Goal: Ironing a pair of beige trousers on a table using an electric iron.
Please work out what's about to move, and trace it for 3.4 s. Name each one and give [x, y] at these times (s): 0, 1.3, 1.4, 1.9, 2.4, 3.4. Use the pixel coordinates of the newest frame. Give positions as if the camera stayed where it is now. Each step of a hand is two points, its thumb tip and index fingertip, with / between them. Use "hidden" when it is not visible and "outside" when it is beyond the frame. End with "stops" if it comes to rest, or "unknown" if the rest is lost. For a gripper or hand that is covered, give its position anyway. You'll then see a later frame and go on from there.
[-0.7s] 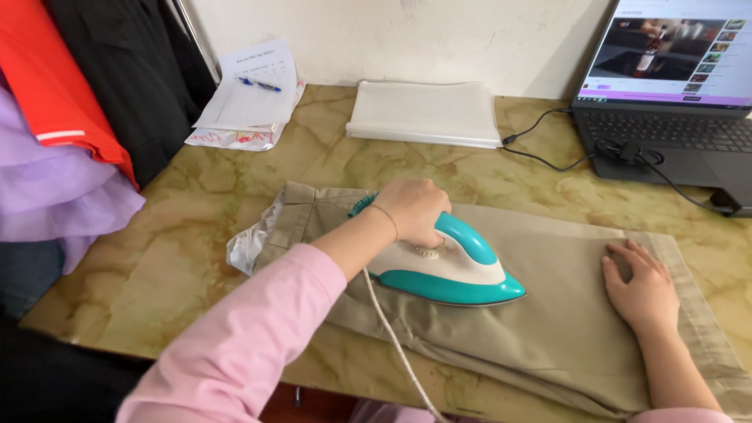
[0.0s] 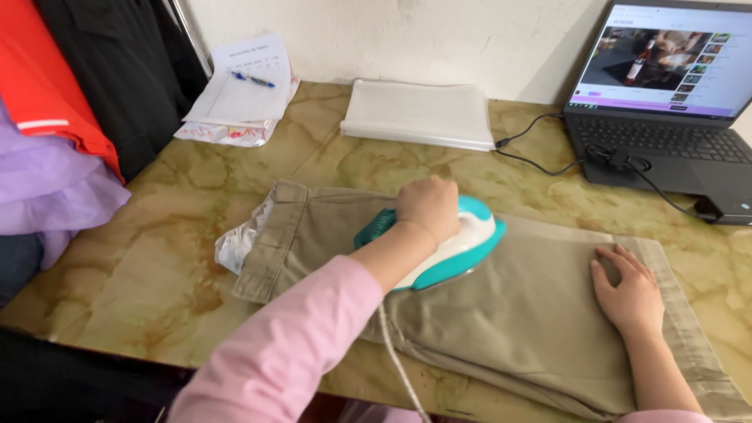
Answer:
teal and white electric iron: [437, 250] [477, 312] [498, 312] [365, 272] [501, 267] [518, 265]
left hand: [450, 215]/[446, 209] [503, 300]/[488, 265] [520, 303]/[511, 268] [372, 253]/[356, 243] [525, 250]/[512, 226] [528, 236]/[520, 233]
right hand: [595, 265]/[598, 251] [595, 266]/[597, 252] [596, 264]/[598, 251] [594, 266]/[596, 253] [609, 268]/[599, 251] [615, 278]/[604, 260]

